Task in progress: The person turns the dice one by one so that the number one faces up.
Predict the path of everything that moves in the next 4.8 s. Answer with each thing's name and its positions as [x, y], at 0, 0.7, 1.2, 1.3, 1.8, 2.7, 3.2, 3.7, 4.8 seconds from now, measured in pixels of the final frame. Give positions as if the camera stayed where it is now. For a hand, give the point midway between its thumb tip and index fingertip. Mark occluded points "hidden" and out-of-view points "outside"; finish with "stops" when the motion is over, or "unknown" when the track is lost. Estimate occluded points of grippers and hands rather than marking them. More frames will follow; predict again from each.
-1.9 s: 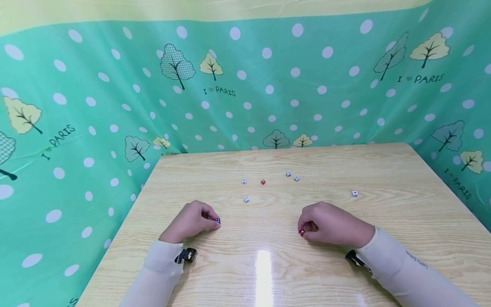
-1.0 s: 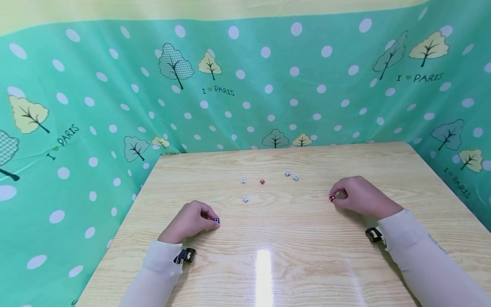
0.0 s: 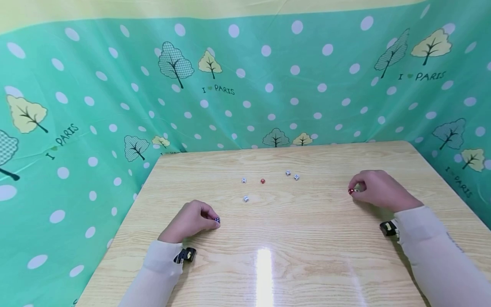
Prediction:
white die: [297, 177] [297, 177] [297, 177] [297, 177] [297, 177] [297, 177] [295, 180] [297, 199] [306, 240]
right hand: [351, 195] [355, 196] [353, 196] [353, 195] [354, 195] [304, 180] [293, 185] [294, 203] [304, 246]

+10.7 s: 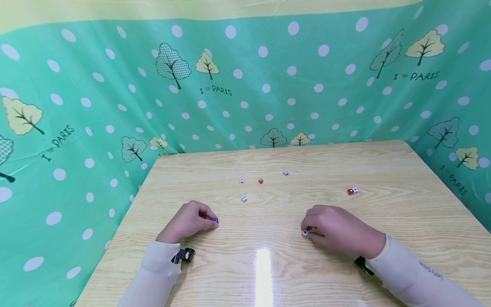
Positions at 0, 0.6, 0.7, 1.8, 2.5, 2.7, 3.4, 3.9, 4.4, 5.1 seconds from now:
white die: [305, 233] [306, 235] [306, 235] [331, 207] [343, 195] [345, 194] [346, 192] [346, 192] [347, 191] hidden
right hand: [304, 237] [305, 238] [304, 238] [332, 211] [344, 199] [346, 198] [347, 195] [348, 194] [348, 193] [308, 180]

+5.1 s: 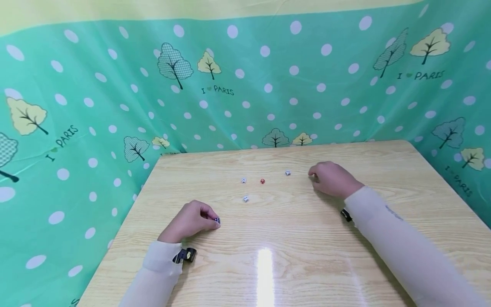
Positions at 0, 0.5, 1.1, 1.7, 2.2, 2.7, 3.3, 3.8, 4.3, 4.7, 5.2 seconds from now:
white die: [288, 173] [288, 173] hidden hidden hidden [312, 245] stops
right hand: [310, 180] [285, 177] [300, 196] [315, 230] [314, 250] [312, 250] stops

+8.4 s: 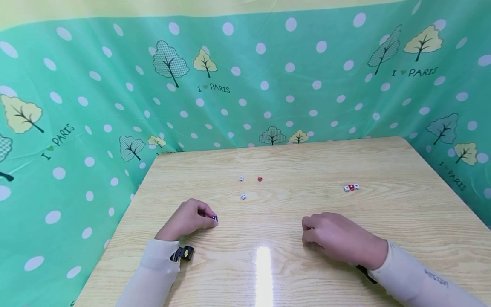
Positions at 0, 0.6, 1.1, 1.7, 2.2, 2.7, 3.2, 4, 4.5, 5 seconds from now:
white die: hidden [308, 245] [308, 243] [308, 242] [309, 239] [313, 231] [321, 217] [335, 198] [339, 192] [342, 190]
right hand: [307, 248] [305, 249] [307, 248] [306, 247] [309, 243] [313, 234] [322, 221] [335, 200] [340, 194] [342, 192]

